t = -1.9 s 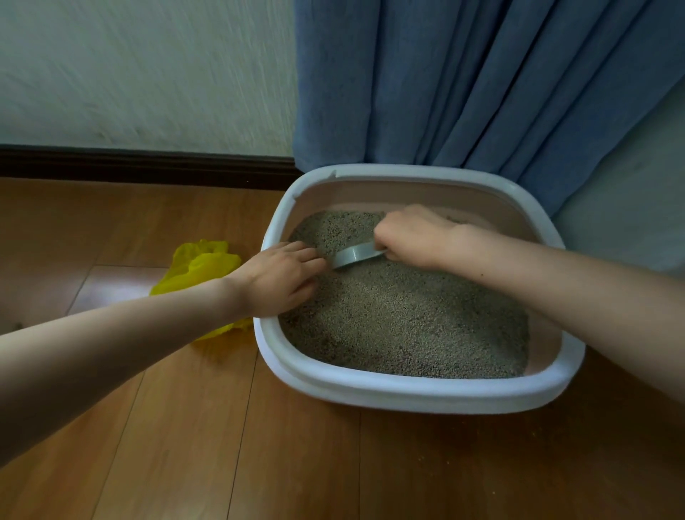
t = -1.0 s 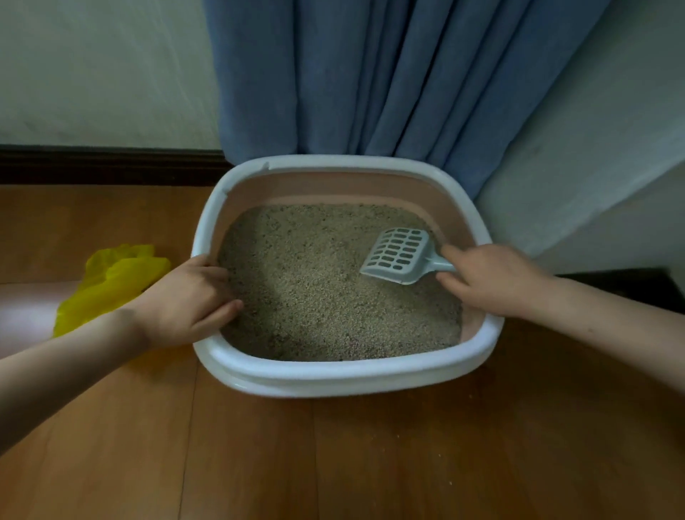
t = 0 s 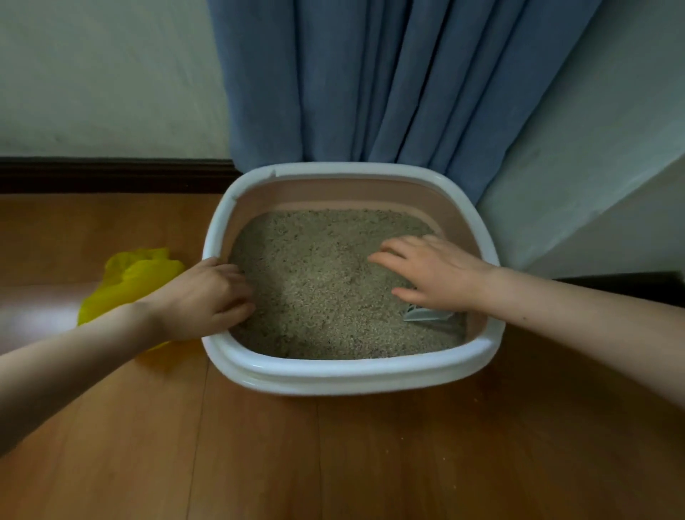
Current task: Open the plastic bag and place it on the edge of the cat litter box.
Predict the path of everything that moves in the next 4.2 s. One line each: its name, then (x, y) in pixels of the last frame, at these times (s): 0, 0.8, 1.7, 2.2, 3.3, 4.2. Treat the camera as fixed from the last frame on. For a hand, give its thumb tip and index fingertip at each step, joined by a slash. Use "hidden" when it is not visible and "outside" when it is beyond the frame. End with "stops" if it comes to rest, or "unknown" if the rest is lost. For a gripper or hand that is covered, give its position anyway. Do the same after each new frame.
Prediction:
yellow plastic bag: (131, 282) (145, 299) (217, 222) (264, 212) (265, 176) (231, 162)
left hand: (256, 306)/(243, 313) (126, 311)/(126, 296) (173, 194)/(192, 181) (271, 208)/(259, 176) (134, 139)/(129, 151) (207, 206)/(152, 105)
right hand: (389, 290)/(367, 253) (216, 263)/(192, 229) (226, 205)/(216, 205) (266, 173)/(264, 185) (292, 114)/(282, 124) (307, 136)/(307, 147)

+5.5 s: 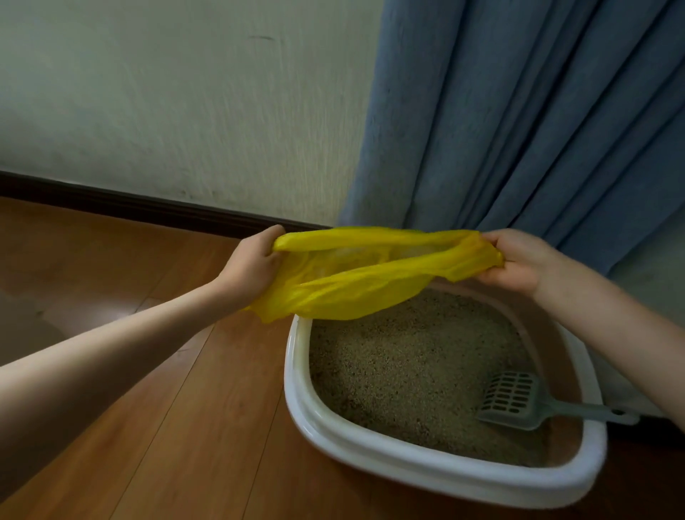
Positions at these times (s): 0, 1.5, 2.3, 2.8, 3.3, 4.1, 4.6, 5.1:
yellow plastic bag: (369, 272) (368, 379) (378, 336) (343, 302) (354, 307) (247, 315) (239, 334) (242, 331)
left hand: (274, 251)/(289, 251) (387, 303)/(401, 239) (342, 289)/(335, 286) (311, 270)/(317, 273) (292, 279)/(301, 284) (222, 306)/(228, 273) (263, 354)/(265, 344) (236, 360)/(235, 318)
right hand: (471, 245)/(452, 250) (383, 281)/(374, 262) (408, 266)/(401, 280) (378, 255)/(404, 215) (423, 255)/(422, 261) (271, 258)/(274, 248) (249, 313)/(249, 315) (271, 337)/(264, 294)

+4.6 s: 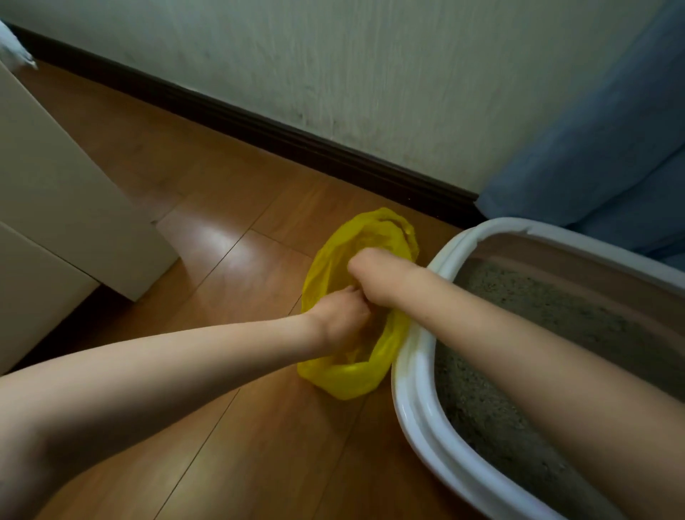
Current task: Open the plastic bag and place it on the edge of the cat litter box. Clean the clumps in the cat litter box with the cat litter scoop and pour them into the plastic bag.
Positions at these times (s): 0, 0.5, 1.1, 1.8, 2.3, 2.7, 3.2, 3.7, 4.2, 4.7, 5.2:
yellow plastic bag: (348, 300) (347, 295) (346, 296) (348, 305) (365, 306) (348, 319) (351, 309) (359, 312) (369, 319) stops
pale blue slotted litter scoop: outside outside outside outside outside outside outside outside outside outside (674, 456)
left hand: (363, 324)/(363, 312) (332, 322)/(336, 274) (326, 347)/(368, 316) (363, 382)/(381, 345) (365, 385)/(384, 346) (335, 337)/(350, 297) (352, 369)/(370, 328) (365, 343)/(365, 313) (443, 294)/(438, 269) (517, 346)/(533, 292) (476, 364)/(466, 328)
right hand: (360, 277)/(357, 278) (371, 306)/(370, 254) (377, 305)/(359, 255) (376, 303)/(377, 285) (377, 255)/(383, 266) (379, 320)/(359, 289) (354, 240)/(360, 227) (365, 250)/(361, 262) (468, 247)/(457, 267) outside outside

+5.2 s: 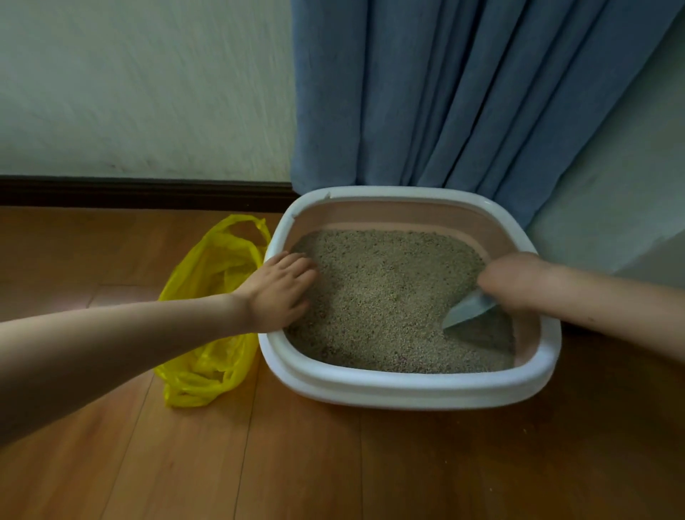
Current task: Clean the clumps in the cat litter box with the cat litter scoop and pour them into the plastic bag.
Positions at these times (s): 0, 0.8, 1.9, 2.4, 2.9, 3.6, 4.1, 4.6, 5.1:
pale blue slotted litter scoop: (474, 307) (433, 291) (367, 260) (384, 276) (451, 247) (359, 255) (330, 281) (336, 274) (354, 278)
left hand: (308, 303)/(307, 283) (294, 288)/(281, 245) (326, 348)/(302, 360) (324, 351)/(305, 359) (316, 372)/(300, 361) stops
right hand: (503, 301)/(498, 297) (441, 273)/(451, 282) (393, 260)/(402, 283) (407, 270)/(411, 287) (467, 232)/(482, 242) (362, 240)/(379, 247) (331, 272)/(344, 284) (356, 270)/(369, 288) (379, 272)/(394, 294)

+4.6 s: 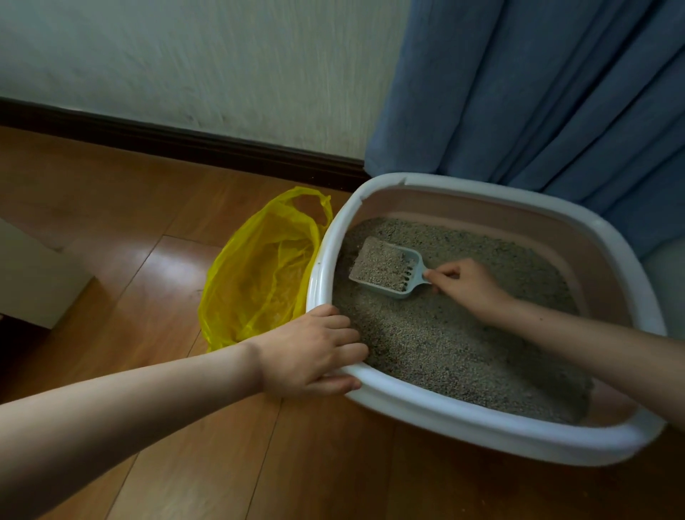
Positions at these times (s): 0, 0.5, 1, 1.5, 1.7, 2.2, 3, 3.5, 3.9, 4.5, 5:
pale blue slotted litter scoop: (394, 269) (417, 279) (421, 291) (404, 259) (337, 240) (280, 267) (262, 261) (310, 217) (529, 264) (580, 306) (539, 378)
right hand: (422, 271)/(432, 294) (451, 280)/(463, 308) (457, 293)/(466, 319) (439, 260)/(456, 291) (368, 230)/(394, 255) (276, 211)/(270, 213) (289, 235)/(285, 242) (344, 212)/(356, 233) (565, 242)/(590, 259) (583, 284)/(580, 292) (554, 359)/(582, 371)

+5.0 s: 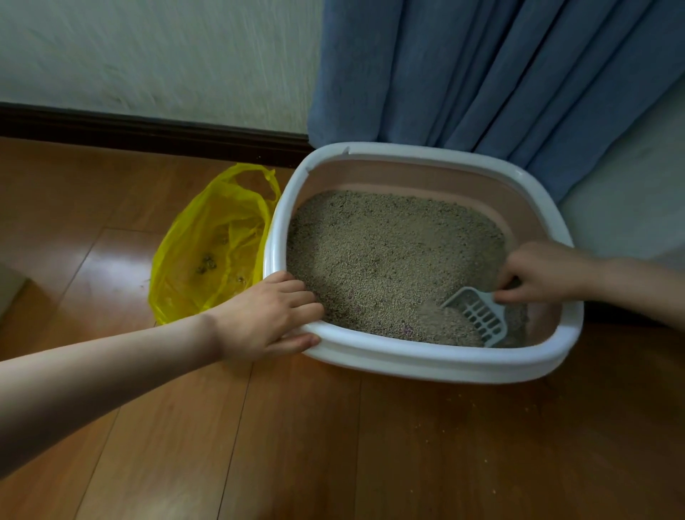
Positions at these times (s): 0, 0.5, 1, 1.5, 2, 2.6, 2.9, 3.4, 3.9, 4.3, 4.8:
pale blue slotted litter scoop: (479, 314) (388, 315) (357, 310) (334, 278) (369, 256) (376, 252) (373, 252) (336, 213) (241, 210) (225, 213) (230, 198)
right hand: (490, 295)/(514, 302) (396, 313)/(410, 329) (363, 310)/(374, 330) (358, 276)/(367, 297) (400, 259)/(407, 281) (407, 255)/(414, 278) (403, 256)/(410, 279) (368, 215)/(378, 240) (267, 201)/(282, 211) (278, 203)/(263, 195) (262, 201)/(279, 212)

